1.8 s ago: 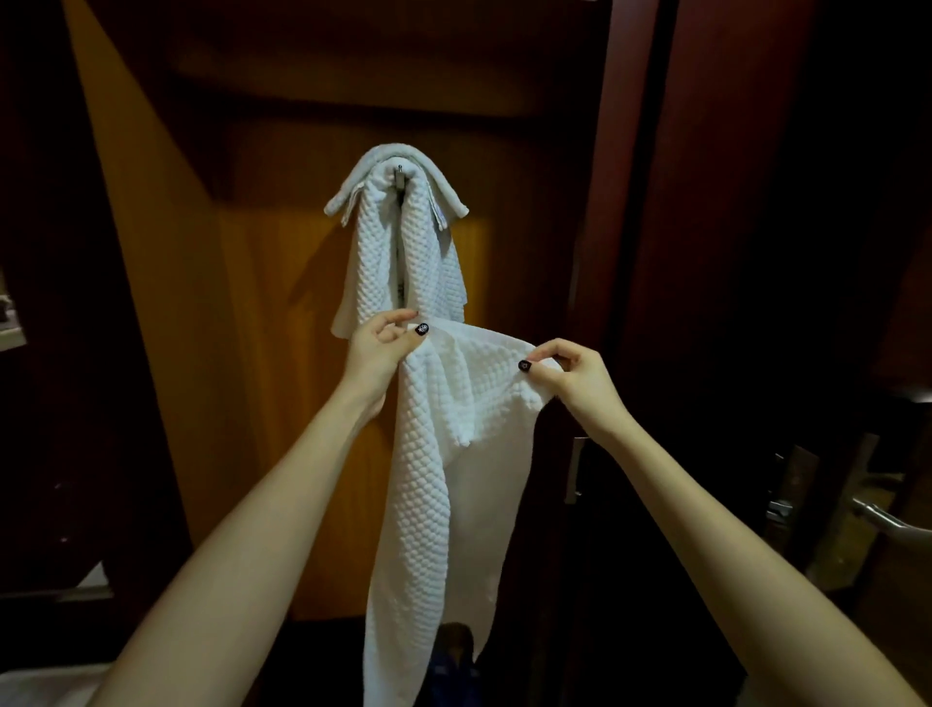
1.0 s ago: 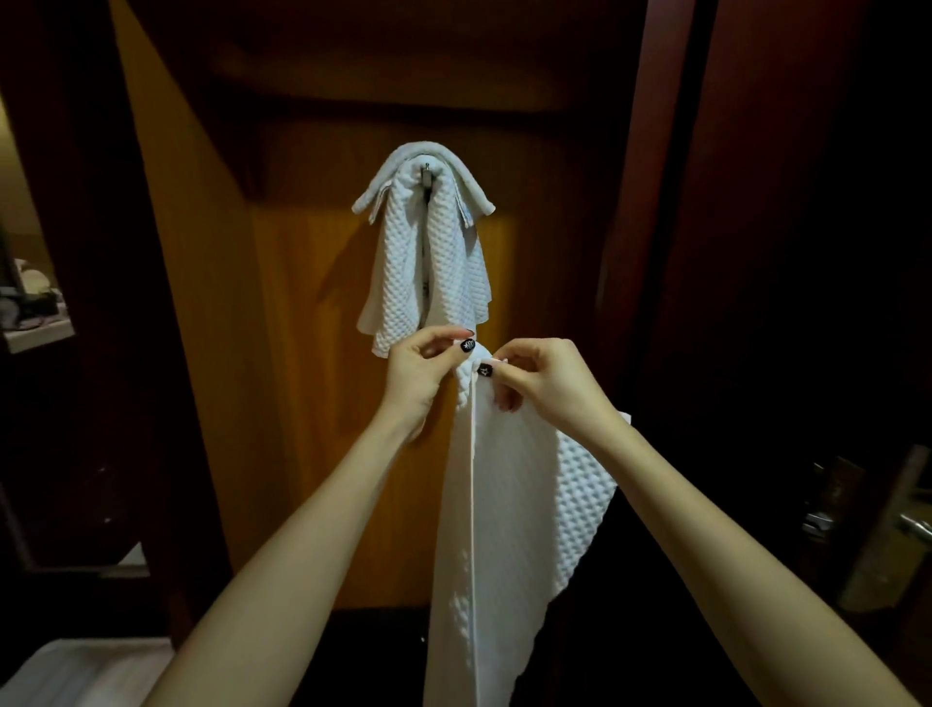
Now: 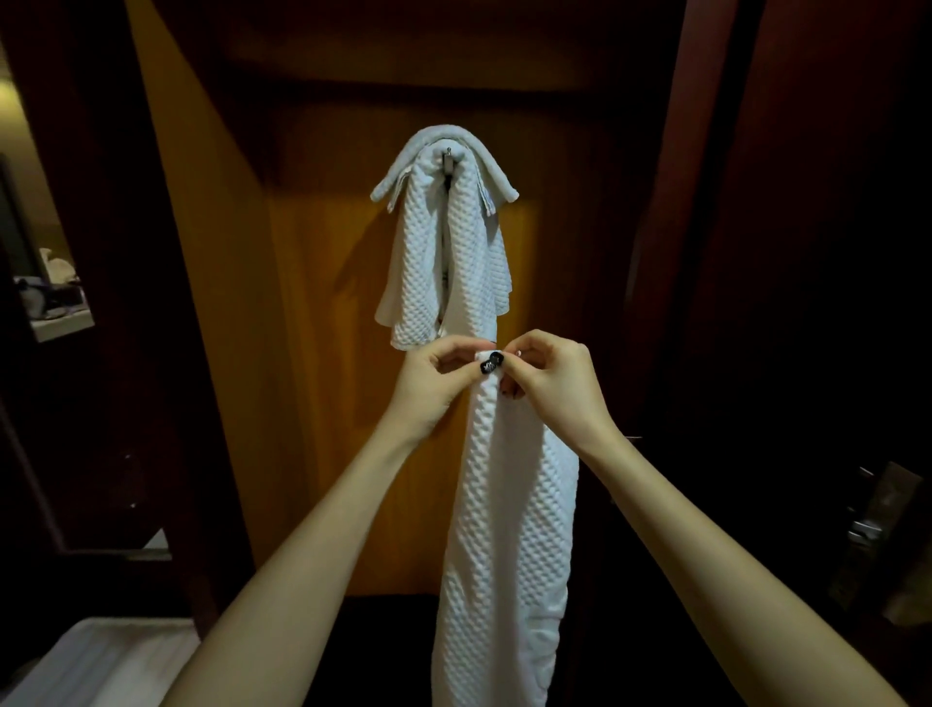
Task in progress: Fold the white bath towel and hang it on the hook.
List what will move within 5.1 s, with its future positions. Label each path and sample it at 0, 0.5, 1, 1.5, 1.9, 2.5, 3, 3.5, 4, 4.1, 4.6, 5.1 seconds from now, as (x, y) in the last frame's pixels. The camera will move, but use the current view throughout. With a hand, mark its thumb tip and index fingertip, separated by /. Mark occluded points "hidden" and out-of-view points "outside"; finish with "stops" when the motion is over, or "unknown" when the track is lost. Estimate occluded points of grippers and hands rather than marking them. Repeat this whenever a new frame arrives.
white textured towel with embossed logo: (507, 539) (457, 526) (438, 498) (518, 550) (500, 601) (482, 584) (498, 588) (497, 557) (515, 540) (528, 543) (572, 554) (531, 489)
left hand: (491, 363)/(493, 345) (438, 317)/(445, 305) (366, 316)/(370, 305) (416, 363)/(421, 354) (469, 386)/(473, 375) (476, 371)/(475, 345) (495, 390)/(496, 354) (491, 356)/(488, 320) (457, 346)/(494, 324) (484, 362)/(506, 333) (566, 404)/(564, 352) (541, 320)/(536, 273)
right hand: (499, 349)/(502, 365) (514, 408)/(520, 408) (540, 387)/(565, 395) (602, 359)/(589, 356) (556, 419)/(550, 419) (488, 376)/(494, 378) (490, 378)/(500, 376) (565, 368)/(567, 353) (550, 327)/(560, 317) (549, 321)/(551, 300) (594, 310)/(600, 269) (566, 410)/(575, 362)

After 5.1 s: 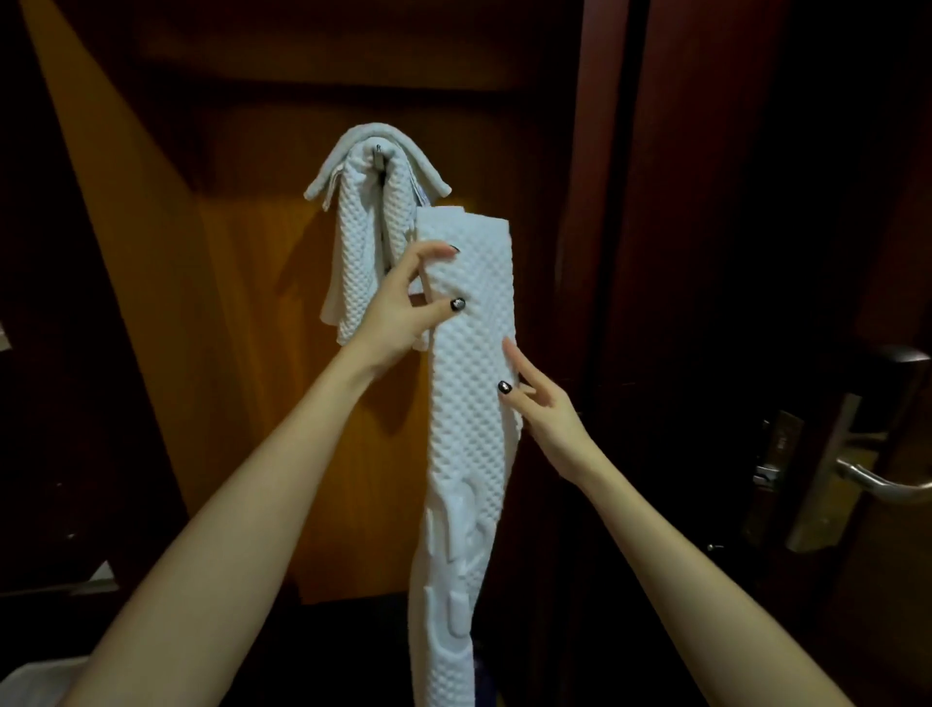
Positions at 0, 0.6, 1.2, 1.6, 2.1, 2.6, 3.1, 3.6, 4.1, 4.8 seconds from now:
white textured towel with embossed logo: (466, 459) (469, 436) (496, 440) (504, 445) (510, 445) (496, 382) (478, 395) (473, 424) (485, 422) (467, 412)
left hand: (465, 301)/(456, 257) (421, 263)/(406, 212) (505, 373)/(495, 306) (507, 485)/(508, 439) (507, 539)/(505, 471) (478, 502)/(462, 482) (412, 490)/(402, 463) (400, 548)/(423, 501) (392, 568)/(414, 517) (364, 541)/(381, 525)
right hand: (496, 384)/(502, 340) (482, 357)/(478, 315) (517, 297)/(506, 253) (517, 300)/(501, 278) (533, 298)/(524, 272) (554, 239)/(546, 206) (585, 253)/(583, 223) (576, 297)/(574, 268) (591, 299)/(588, 271) (574, 311)/(571, 284)

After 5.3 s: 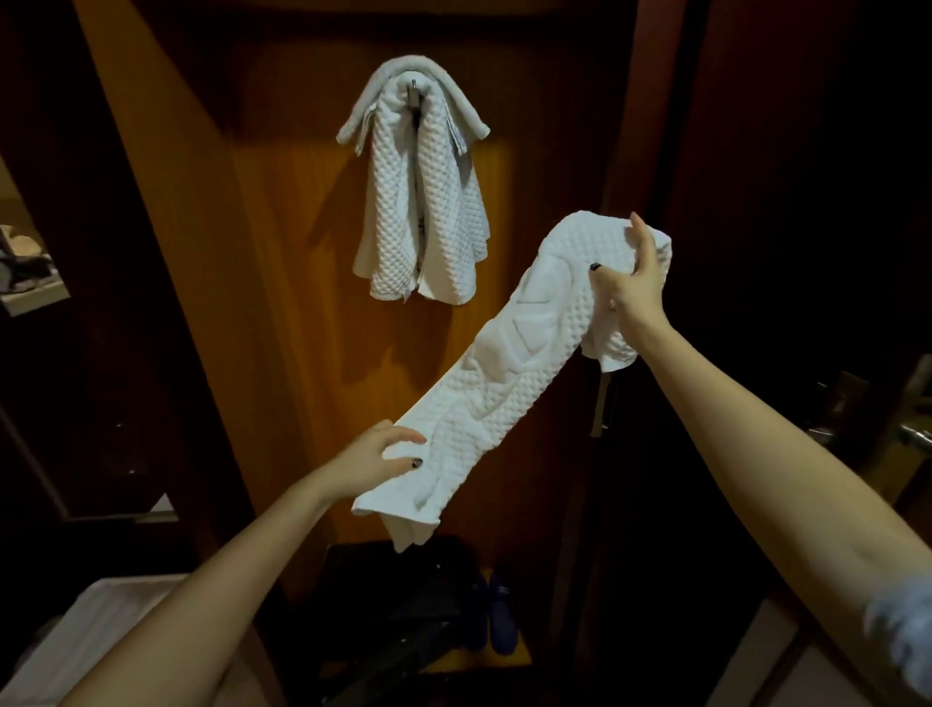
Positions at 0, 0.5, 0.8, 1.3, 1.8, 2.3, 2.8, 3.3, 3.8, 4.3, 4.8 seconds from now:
white textured towel with embossed logo: (510, 357) (484, 350) (480, 343) (514, 340) (541, 315) (581, 346) (605, 333) (599, 326) (608, 360) (600, 354) (614, 366)
left hand: (418, 459)/(428, 441) (360, 472)/(376, 436) (395, 438)/(405, 408) (567, 452)/(549, 409) (524, 427)/(507, 389) (522, 460)/(526, 434) (475, 501)/(489, 460) (446, 469)/(444, 454) (440, 469)/(431, 449) (434, 479)/(426, 451) (453, 437)/(461, 410)
right hand: (599, 273)/(626, 225) (608, 289)/(615, 246) (524, 238)/(536, 200) (572, 226)/(602, 182) (631, 213)/(669, 169) (688, 218)/(725, 176) (725, 207)/(763, 170) (733, 217)/(776, 177) (711, 256)/(747, 221) (705, 232)/(739, 190) (703, 244)/(734, 200)

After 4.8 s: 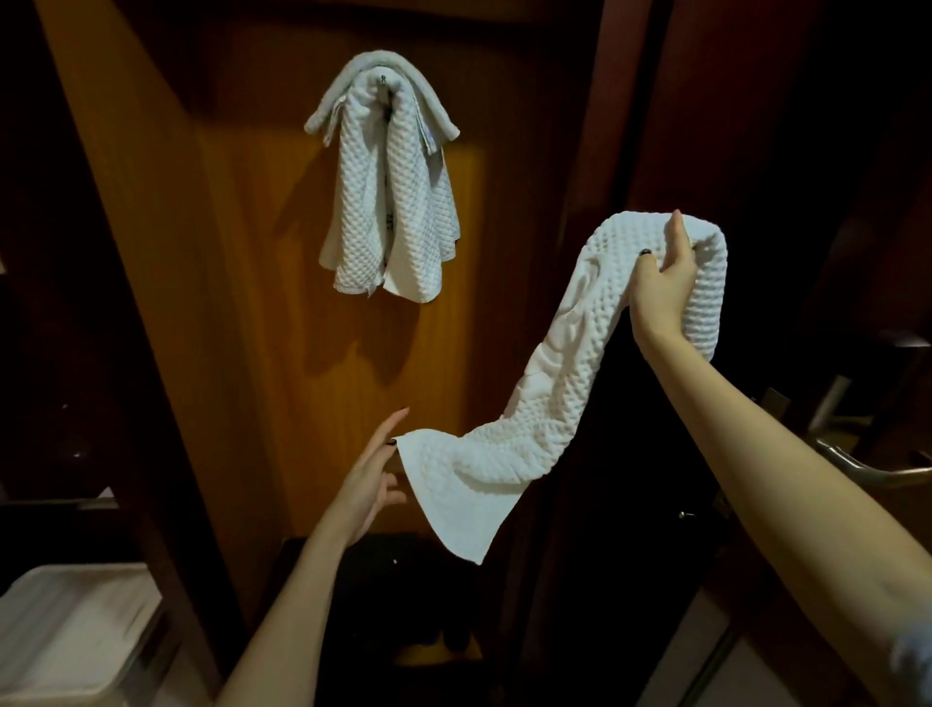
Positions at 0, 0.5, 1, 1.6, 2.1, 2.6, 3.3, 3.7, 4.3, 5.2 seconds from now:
white textured towel with embossed logo: (558, 372) (553, 369) (536, 359) (557, 411) (535, 426) (528, 409) (497, 356) (471, 245) (386, 64) (391, 34)
left hand: (399, 434)/(408, 407) (412, 443)/(422, 443) (355, 490)/(361, 467) (529, 309)/(482, 253) (501, 311)/(454, 257) (531, 339)/(544, 279) (455, 220)/(425, 158) (394, 147)/(345, 68) (318, 37)/outside (315, 63)/(316, 40)
right hand: (647, 260)/(677, 220) (653, 268)/(680, 231) (637, 267)/(663, 229) (584, 266)/(576, 213) (565, 275)/(552, 217) (561, 261)/(557, 197) (521, 370)/(529, 294) (511, 249)/(485, 208) (474, 67)/(459, 30) (461, 54)/(444, 45)

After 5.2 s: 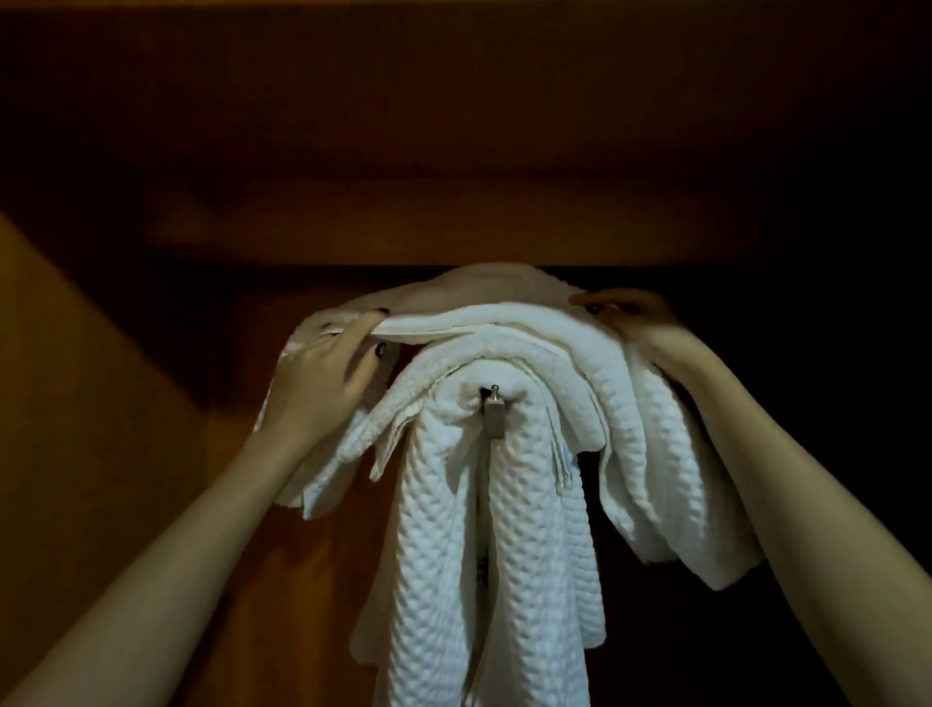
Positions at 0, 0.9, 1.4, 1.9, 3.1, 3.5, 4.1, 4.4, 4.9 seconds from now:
white textured towel with embossed logo: (495, 299) (491, 321) (491, 306) (484, 307) (591, 514) (595, 533) (574, 533) (588, 545) (588, 545)
left hand: (372, 352)/(379, 318) (340, 379)/(364, 383) (301, 436)/(330, 438) (348, 493)/(361, 491) (360, 542)/(373, 501) (353, 530)/(359, 491) (352, 563)/(351, 516) (341, 682)/(349, 619) outside
right hand: (598, 310)/(575, 304) (614, 453)/(626, 388) unknown

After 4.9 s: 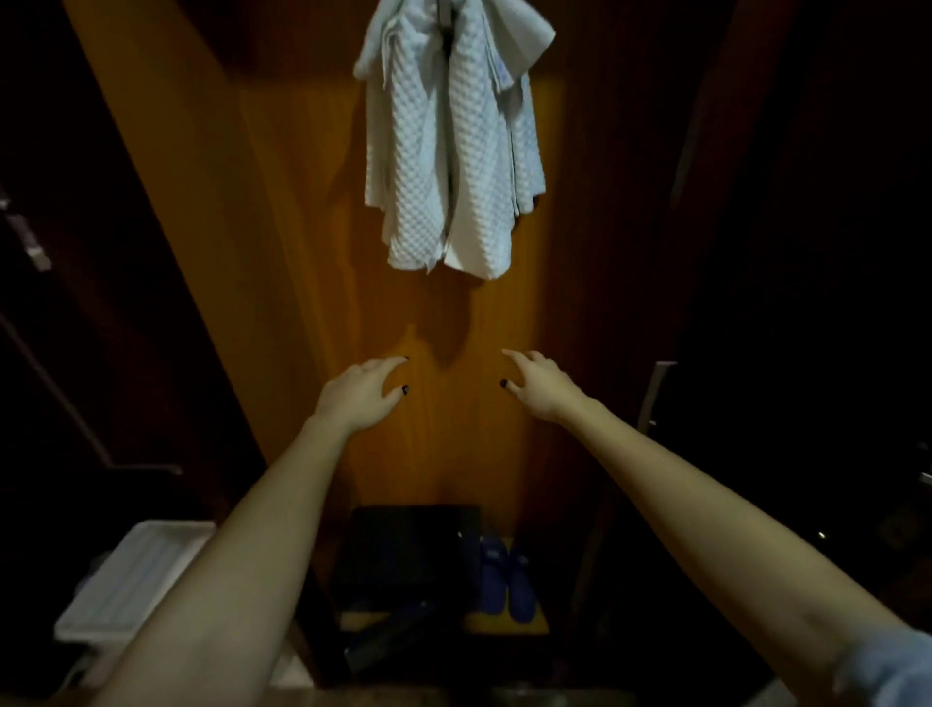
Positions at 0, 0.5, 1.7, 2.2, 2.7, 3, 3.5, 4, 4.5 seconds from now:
white textured towel: hidden outside outside outside outside outside outside (324, 597) (394, 511)
left hand: (405, 386)/(405, 355) outside/(367, 684) outside outside outside outside (44, 698)/(65, 680) (224, 367)/(205, 368) (334, 366)/(311, 259)
right hand: (504, 380)/(506, 347) (463, 706)/(445, 666) outside outside outside outside (220, 559)/(213, 553) (241, 357)/(228, 332) (398, 246)/(410, 266)

